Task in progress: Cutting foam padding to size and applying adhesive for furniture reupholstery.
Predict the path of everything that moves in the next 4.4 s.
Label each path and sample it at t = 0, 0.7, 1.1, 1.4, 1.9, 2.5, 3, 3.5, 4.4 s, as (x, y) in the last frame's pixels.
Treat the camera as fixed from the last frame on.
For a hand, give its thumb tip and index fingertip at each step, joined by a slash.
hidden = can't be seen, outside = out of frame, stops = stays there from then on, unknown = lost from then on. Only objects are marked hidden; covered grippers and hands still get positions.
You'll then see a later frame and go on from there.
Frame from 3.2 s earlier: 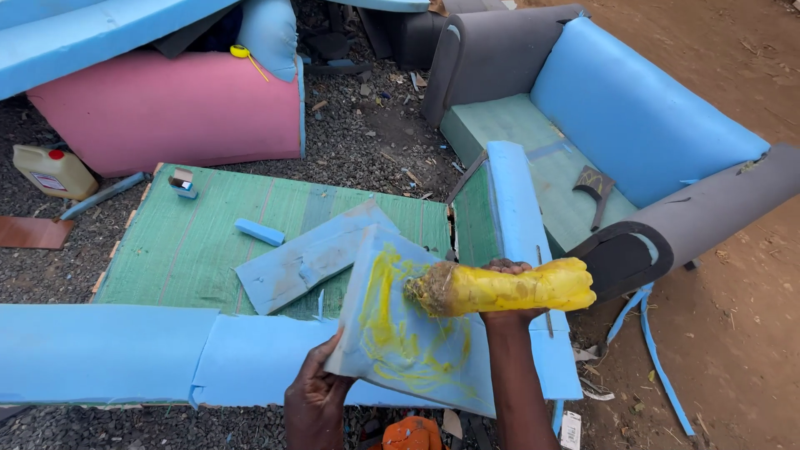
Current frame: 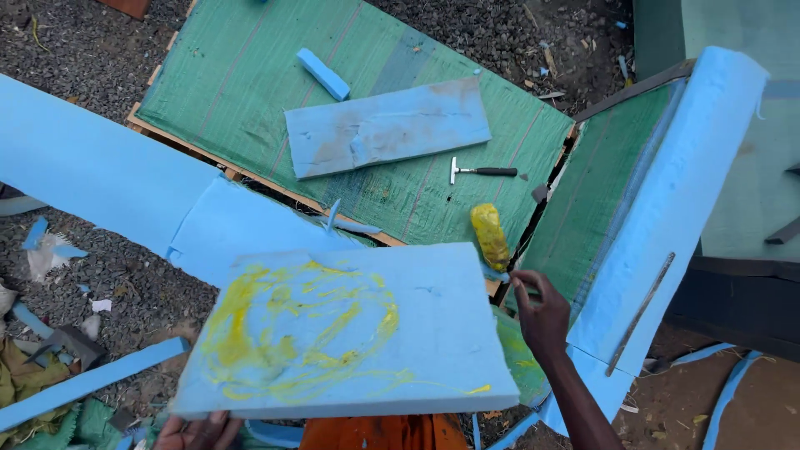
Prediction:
stained, cracked blue foam pad: (348, 331) outside (565, 424) (550, 409) (557, 394) (554, 380) stops
left hand: (207, 407)/(185, 404) (454, 412)/(447, 363) (504, 378)/(483, 333) (485, 382)/(471, 337) (488, 365)/(480, 321) (479, 364)/(490, 337) (488, 362)/(492, 333) (435, 371)/(450, 346) (475, 387)/(488, 341)
right hand: (517, 280)/(512, 275) outside outside outside (613, 444)/outside (605, 427)/outside (559, 396)/(576, 380) (500, 335)/(511, 313) (500, 328)/(504, 308)

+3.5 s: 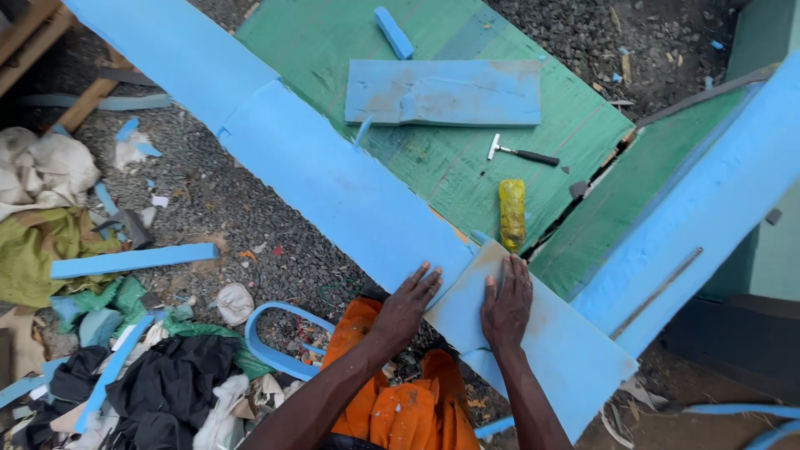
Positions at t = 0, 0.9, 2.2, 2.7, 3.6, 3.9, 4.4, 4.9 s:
stained, cracked blue foam pad: (531, 337) (532, 337) (517, 334) (516, 339) (512, 340) (513, 339) (511, 339) (505, 334)
hacksaw blade: (658, 292) (658, 292) (586, 334) (588, 321) (565, 339) (573, 325) (544, 361) (581, 409)
left hand: (422, 300)/(441, 278) (455, 322)/(477, 277) (501, 369)/(541, 324) (500, 376)/(541, 329) (497, 379)/(537, 330) (498, 376)/(538, 329) (498, 377)/(534, 328) (499, 374)/(534, 323)
right hand: (490, 276)/(507, 256) (492, 270)/(502, 254) (554, 371)/(573, 358) (562, 350)/(562, 358) (535, 366)/(551, 367) (548, 355)/(562, 355) (527, 378)/(540, 377) outside

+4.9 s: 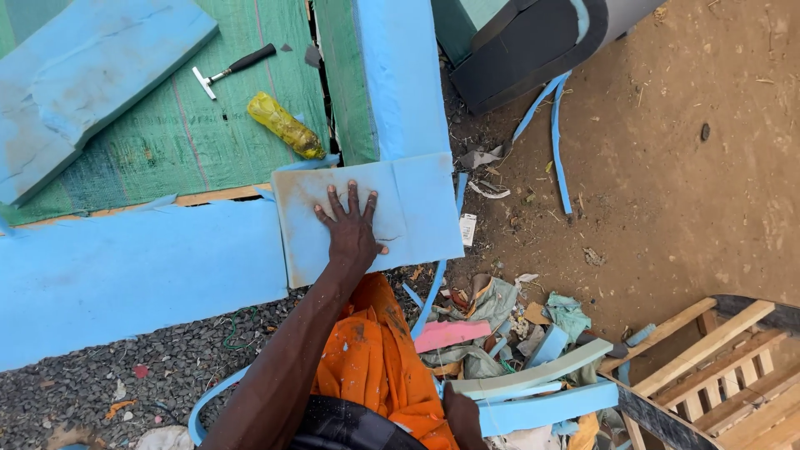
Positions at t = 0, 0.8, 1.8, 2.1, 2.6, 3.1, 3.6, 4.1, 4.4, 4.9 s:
stained, cracked blue foam pad: (365, 219) (342, 217) (339, 210) (326, 221) (339, 210) (332, 213) (326, 228) (331, 221) (330, 218) (326, 227)
hacksaw blade: (448, 213) (522, 220) (372, 149) (272, 132) (227, 161) (215, 170) (232, 197) (298, 146) (238, 144) (263, 167)
left hand: (390, 249)/(373, 190) (389, 246)/(373, 185) (335, 255)/(328, 261) (336, 236)/(337, 247) (301, 233)/(294, 239) (252, 246)/(255, 262) (260, 273)/(270, 279) (344, 226)/(343, 242) (370, 219)/(348, 235) (361, 205)/(305, 184)
right hand: (440, 402)/(447, 393) (498, 260)/(505, 259) (375, 196)/(386, 193) (302, 183)/(318, 176) (276, 206)/(288, 187) (276, 228)/(283, 194) (290, 210)/(291, 208) (346, 173)/(346, 170) (293, 165)/(284, 163) (329, 175)/(328, 170)

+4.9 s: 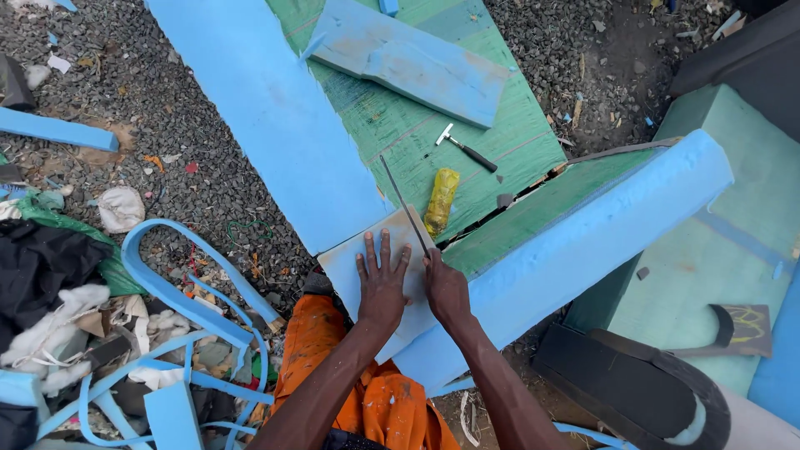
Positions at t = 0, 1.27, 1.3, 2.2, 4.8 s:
stained, cracked blue foam pad: (378, 278) (381, 285) (382, 287) (382, 289) (385, 309)
hacksaw blade: (405, 207) (430, 256) (436, 268) (461, 310) (548, 396)
left hand: (409, 300)/(408, 245) (413, 301)/(407, 247) (413, 301)/(407, 247) (414, 301)/(407, 250) (397, 295)/(390, 266)
right hand: (424, 262)/(427, 259) (443, 292)/(449, 287) (448, 298)/(453, 293) (474, 335)/(477, 328) (530, 423)/(526, 417)

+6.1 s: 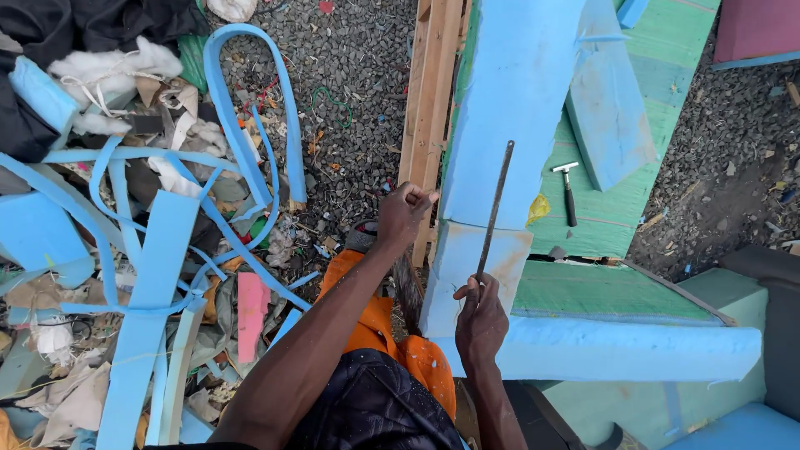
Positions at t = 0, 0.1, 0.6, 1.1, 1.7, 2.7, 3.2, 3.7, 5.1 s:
stained, cracked blue foam pad: (478, 278) (478, 278) (478, 278) (478, 278) (478, 278) (476, 300) (473, 287) (477, 287) (480, 279)
hacksaw blade: (495, 212) (478, 210) (499, 177) (465, 233) (485, 238) (458, 263) (451, 252) (447, 275) (448, 279)
left hand: (433, 192)/(427, 199) (438, 179)/(431, 186) (459, 151)/(449, 159) (446, 235)/(438, 240) (438, 280)/(425, 285) (453, 231)/(446, 231) (445, 222)/(444, 225) (435, 222)/(438, 225) (439, 228)/(433, 230)
right hand: (472, 283)/(470, 283) (475, 281)/(475, 281) (486, 257)/(481, 254) (450, 295)/(443, 302) (463, 302)/(454, 308) (446, 326)/(445, 334) (435, 328)/(439, 311) (433, 345)/(450, 326) (433, 333)/(440, 334)

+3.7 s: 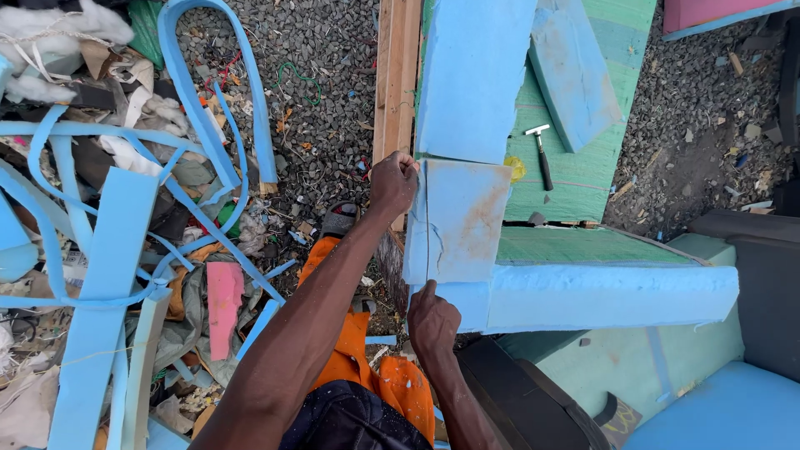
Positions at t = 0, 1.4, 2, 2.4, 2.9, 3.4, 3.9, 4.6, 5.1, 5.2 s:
hacksaw blade: (428, 228) (429, 231) (430, 208) (425, 222) (424, 216) (424, 218) (425, 222) (424, 237) (422, 222) (418, 213)
narrow blue foam trimming: hidden hidden hidden (413, 201) (416, 205) (418, 206) (413, 193) (407, 191) (360, 171) (351, 161)
left hand: (410, 165)/(414, 168) (416, 173)/(409, 179) (420, 186)/(418, 192) (411, 187)/(409, 189) (404, 190)/(401, 192) (415, 187)/(414, 187) (402, 190)/(406, 191) (394, 196)/(397, 197) (351, 187)/(342, 175) (354, 204)/(337, 186)
right hand: (418, 302)/(434, 282) (418, 287)/(426, 289) (429, 268)/(438, 254) (417, 279)/(420, 286) (413, 280)/(419, 275) (418, 277)/(429, 271) (420, 279)/(432, 268) (417, 279)/(427, 275) (419, 266)/(424, 261) (418, 269)/(426, 260)

